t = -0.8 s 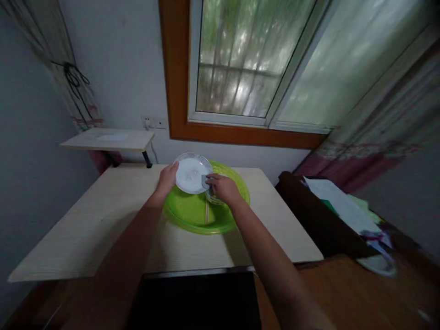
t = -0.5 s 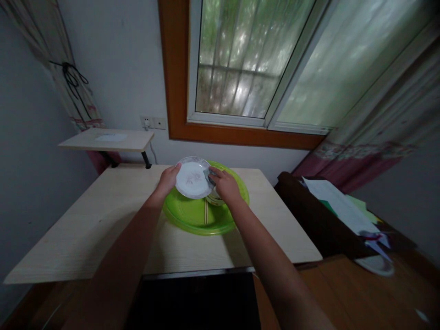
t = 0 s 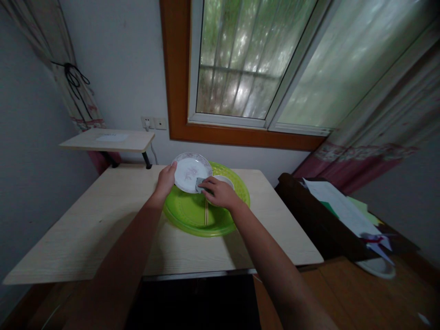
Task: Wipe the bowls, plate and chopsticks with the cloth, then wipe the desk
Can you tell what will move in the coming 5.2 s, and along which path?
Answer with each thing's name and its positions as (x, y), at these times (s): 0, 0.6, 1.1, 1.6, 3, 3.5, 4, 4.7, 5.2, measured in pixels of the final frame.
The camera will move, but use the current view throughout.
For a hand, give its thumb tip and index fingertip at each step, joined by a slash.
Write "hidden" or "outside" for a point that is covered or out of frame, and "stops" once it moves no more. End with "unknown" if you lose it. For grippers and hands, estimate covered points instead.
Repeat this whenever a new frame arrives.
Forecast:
white patterned plate: (192, 173) (195, 180) (196, 182) (196, 177) stops
small grey cloth: (200, 184) (208, 178) (210, 183) (195, 189) (186, 177) (206, 178) (183, 180) (205, 170) (194, 183)
left hand: (177, 162)/(179, 171) (183, 165)/(185, 172) (186, 167)/(188, 173) (183, 164)/(186, 172) (185, 164)/(189, 171) (183, 163)/(188, 168) stops
right hand: (204, 192)/(199, 187) (213, 182)/(208, 179) (212, 182)/(210, 181) (201, 193)/(193, 193) (186, 181)/(181, 178) (209, 179)/(207, 179) (190, 192)/(177, 187) (208, 176)/(203, 173) (199, 192)/(195, 183)

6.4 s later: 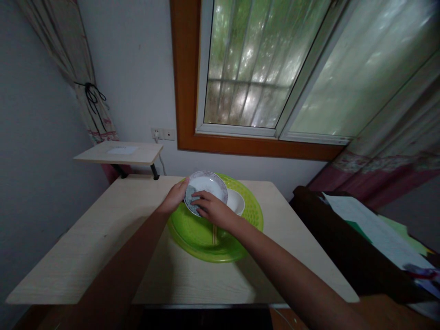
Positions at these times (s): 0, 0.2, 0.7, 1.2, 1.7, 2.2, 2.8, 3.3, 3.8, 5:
white patterned plate: (206, 192) (205, 193) (202, 193) (200, 192) (197, 194) (201, 197) (197, 198) stops
small grey cloth: (192, 197) (190, 193) (208, 178) (215, 191) (210, 196) (185, 196) (208, 204) (184, 193) (210, 200) (196, 207)
left hand: (190, 178)/(195, 187) (191, 178)/(195, 184) (190, 178)/(196, 183) (187, 181)/(191, 185) (182, 183)/(186, 183) stops
right hand: (198, 209)/(190, 206) (196, 203)/(188, 198) (208, 190)/(207, 183) (218, 203)/(215, 197) (214, 206)/(212, 201) (190, 206)/(184, 204) (215, 210)/(211, 209) (187, 197)/(182, 194) (216, 204)/(213, 204) (204, 217)/(198, 216)

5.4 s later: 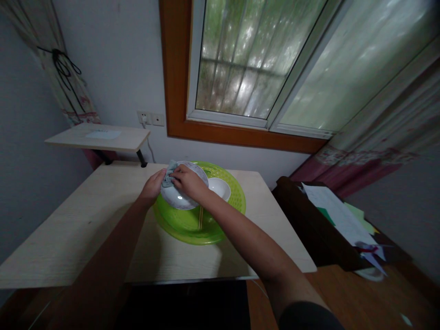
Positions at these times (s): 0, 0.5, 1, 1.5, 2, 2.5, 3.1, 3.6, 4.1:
white patterned plate: (184, 186) (184, 182) (187, 181) (197, 183) (204, 169) (192, 179) (191, 179) (182, 186) (179, 190)
small grey cloth: (170, 173) (198, 184) (219, 179) (215, 177) (211, 176) (206, 174) (201, 180) (220, 187) (194, 177)
left hand: (168, 169)/(173, 172) (167, 169)/(173, 171) (168, 170)/(174, 170) (180, 169)/(187, 170) (180, 168)/(182, 169) (185, 172)/(189, 169) (179, 176)/(182, 169) (169, 183)/(171, 178) (171, 188)/(175, 181)
right hand: (172, 181)/(168, 178) (203, 190)/(202, 189) (225, 180)/(219, 179) (208, 185)/(207, 185) (220, 171)/(218, 169) (207, 187)/(201, 177) (208, 187)/(204, 182) (228, 168)/(225, 172) (193, 176)/(188, 177)

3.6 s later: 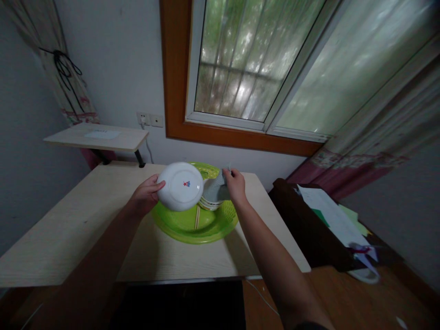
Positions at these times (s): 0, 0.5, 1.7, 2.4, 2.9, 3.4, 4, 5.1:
white patterned plate: (179, 186) (176, 190) (174, 192) stops
small grey cloth: (217, 188) (191, 178) (186, 182) (182, 162) (184, 165) (181, 174) (176, 177) (178, 179)
left hand: (167, 182)/(169, 178) (169, 188)/(173, 181) (168, 187)/(172, 178) (168, 187)/(173, 179) (168, 187)/(173, 179) (166, 186)/(171, 178) (168, 187)/(173, 179) (172, 191)/(175, 179)
right hand: (225, 169)/(222, 173) (190, 177)/(185, 177) (191, 186)/(184, 175) (185, 158)/(184, 154) (193, 170)/(191, 162) (186, 180)/(183, 174) (173, 193)/(170, 174) (173, 195)/(163, 183)

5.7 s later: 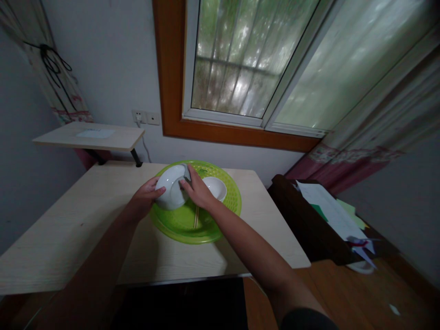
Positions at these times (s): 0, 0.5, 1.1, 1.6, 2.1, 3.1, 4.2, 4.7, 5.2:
small grey cloth: (186, 178) (180, 174) (189, 176) (175, 177) (190, 178) (188, 176) (177, 173) (188, 172) (197, 173)
left hand: (167, 189)/(170, 177) (168, 190)/(171, 180) (168, 189)/(168, 180) (170, 191)/(171, 181) (171, 191)/(172, 181) (166, 187)/(163, 179) (165, 187)/(162, 179) (166, 189)/(163, 182) (161, 187)/(160, 179)
right hand: (181, 182)/(187, 164) (180, 183)/(175, 169) (189, 176)/(185, 167) (175, 189)/(166, 175) (189, 174)/(185, 168) (188, 177)/(186, 170) (179, 189)/(172, 175) (188, 177)/(186, 165) (190, 176)/(191, 169)

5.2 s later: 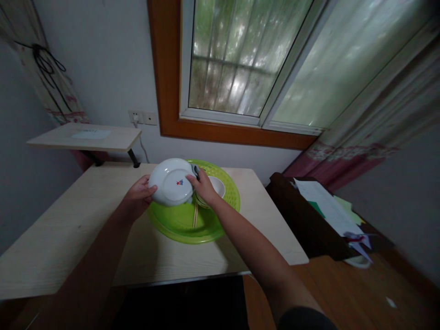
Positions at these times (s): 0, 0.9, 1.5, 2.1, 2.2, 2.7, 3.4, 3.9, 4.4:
small grey cloth: (195, 172) (182, 167) (188, 168) (191, 170) (190, 170) (179, 169) (176, 173) (196, 170) (174, 173)
left hand: (159, 187)/(158, 179) (178, 185)/(173, 174) (175, 182)/(166, 174) (172, 181)/(164, 174) (172, 182)/(163, 175) (174, 185)/(167, 177) stops
right hand: (188, 175)/(189, 168) (182, 179)/(176, 165) (188, 175)/(184, 164) (189, 173)/(188, 166) (188, 175)/(186, 165) (179, 183)/(170, 170) (176, 188)/(165, 175) (196, 168)/(191, 173) (174, 190)/(163, 178)

